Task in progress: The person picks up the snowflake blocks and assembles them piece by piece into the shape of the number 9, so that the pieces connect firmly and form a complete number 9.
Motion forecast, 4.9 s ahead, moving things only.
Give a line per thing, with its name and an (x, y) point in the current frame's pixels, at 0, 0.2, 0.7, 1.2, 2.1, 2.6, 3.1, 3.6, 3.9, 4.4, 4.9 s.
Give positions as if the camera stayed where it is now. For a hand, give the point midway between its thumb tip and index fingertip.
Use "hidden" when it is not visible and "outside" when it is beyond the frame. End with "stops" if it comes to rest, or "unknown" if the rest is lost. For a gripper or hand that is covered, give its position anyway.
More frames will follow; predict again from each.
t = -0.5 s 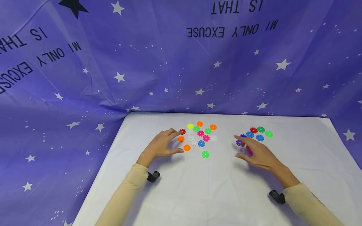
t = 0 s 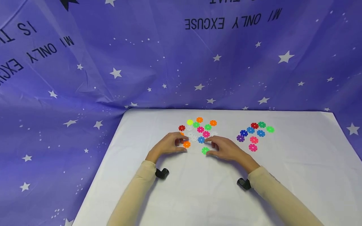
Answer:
orange snowflake block: (187, 144) (187, 144) (187, 144) (193, 137) (199, 135) (200, 136) (200, 137) (201, 134) (190, 132) stops
green snowflake block: (205, 151) (206, 150) (208, 148) (211, 136) (207, 135) (207, 135) (208, 136) (207, 133) (196, 132) stops
left hand: (186, 146) (186, 146) (186, 147) (192, 140) (200, 138) (201, 138) (202, 138) (201, 136) (192, 133) (192, 131) (194, 133)
right hand: (205, 150) (205, 151) (208, 150) (210, 137) (206, 137) (206, 136) (207, 138) (207, 135) (204, 139) (202, 145) (205, 137)

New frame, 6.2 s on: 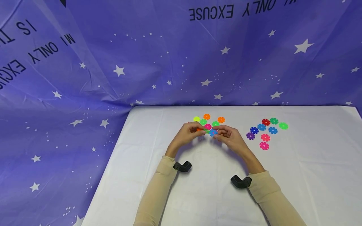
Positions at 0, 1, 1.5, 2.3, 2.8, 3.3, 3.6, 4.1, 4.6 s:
green snowflake block: (207, 131) (200, 129) (198, 130) (199, 131) (201, 131) stops
blue snowflake block: (213, 132) (206, 129) (204, 129) (205, 132) (207, 131) stops
translucent snowflake block: hidden (221, 132) (221, 132) (214, 133) (213, 132) stops
right hand: (213, 133) (221, 130) (221, 133) (217, 135) (215, 133) stops

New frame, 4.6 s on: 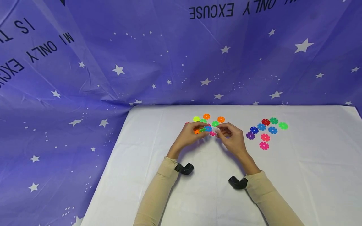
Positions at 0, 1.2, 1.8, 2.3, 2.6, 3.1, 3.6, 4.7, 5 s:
orange snowflake block: (196, 131) (198, 132) (188, 127) (189, 128) (189, 128) (191, 128) (191, 130) (194, 132) (195, 133)
green snowflake block: (203, 130) (203, 131) (193, 125) (194, 126) (194, 125) (195, 126) (195, 128) (197, 130) (198, 131)
blue snowflake block: (208, 129) (209, 130) (198, 123) (199, 125) (200, 125) (201, 125) (200, 127) (203, 130) (204, 130)
translucent snowflake block: (215, 129) (215, 130) (205, 124) (205, 125) (205, 125) (206, 126) (206, 127) (209, 129) (209, 130)
pink snowflake block: (213, 133) (213, 133) (213, 133) (212, 134) (212, 134) (218, 135) (220, 135) (217, 131) (216, 131)
left hand: (208, 130) (210, 131) (201, 124) (201, 126) (202, 126) (203, 126) (203, 128) (205, 131) (206, 131)
right hand: (216, 130) (216, 132) (214, 132) (213, 134) (211, 136) (215, 136) (219, 135) (216, 131) (215, 131)

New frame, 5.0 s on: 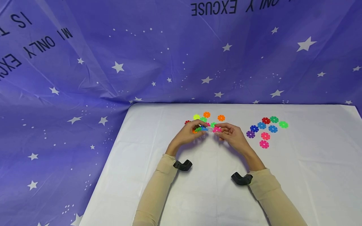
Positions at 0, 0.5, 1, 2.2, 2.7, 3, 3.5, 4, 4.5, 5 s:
orange snowflake block: (195, 131) hidden hidden (189, 140) (190, 141) stops
blue snowflake block: (204, 129) (200, 129) (192, 126) (191, 128) (193, 128) stops
translucent snowflake block: (210, 129) (206, 130) (199, 126) stops
pink snowflake block: (217, 129) (214, 131) (206, 125) stops
left hand: (207, 130) (208, 132) (201, 126) (201, 126) (202, 127) (204, 128) stops

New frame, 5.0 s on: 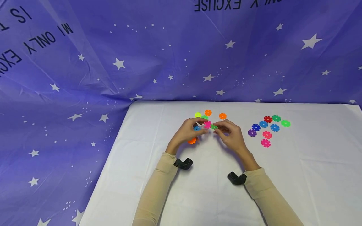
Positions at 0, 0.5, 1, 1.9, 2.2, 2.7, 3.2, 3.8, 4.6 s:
orange snowflake block: (192, 141) (192, 142) (191, 142) (184, 143) (184, 145) (181, 144) (182, 147) (183, 148) (186, 150)
blue snowflake block: (196, 128) (196, 129) (196, 129) hidden hidden hidden hidden hidden (187, 139)
translucent snowflake block: (201, 126) (201, 126) (199, 127) hidden hidden (186, 128) hidden hidden hidden
pink snowflake block: (208, 125) (208, 125) (205, 125) (193, 125) stops
green snowflake block: (214, 127) (214, 128) (212, 127) (198, 123) (199, 126) (196, 125) (198, 128) stops
left hand: (208, 127) (208, 128) (205, 127) (196, 124) (196, 127) (194, 127) (195, 131) stops
right hand: (214, 128) (214, 129) (216, 126) (202, 133) (203, 133) (208, 130) (206, 128) stops

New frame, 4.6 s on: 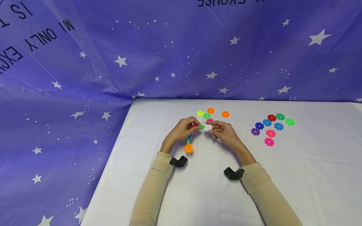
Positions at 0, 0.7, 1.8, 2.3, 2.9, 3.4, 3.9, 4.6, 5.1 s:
orange snowflake block: (188, 148) (189, 148) (189, 154) stops
green snowflake block: (188, 142) (189, 142) (185, 147) stops
blue snowflake block: (189, 137) (190, 138) (183, 143) stops
pink snowflake block: (195, 126) (196, 126) (185, 132) (186, 134) (188, 136) (187, 135) (187, 135) (184, 133) (182, 132)
green snowflake block: (202, 127) (203, 128) (190, 127) (192, 129) (192, 130) (193, 129) stops
white snowflake block: (208, 127) (209, 128) (195, 125) (196, 127) (196, 128) (197, 128) stops

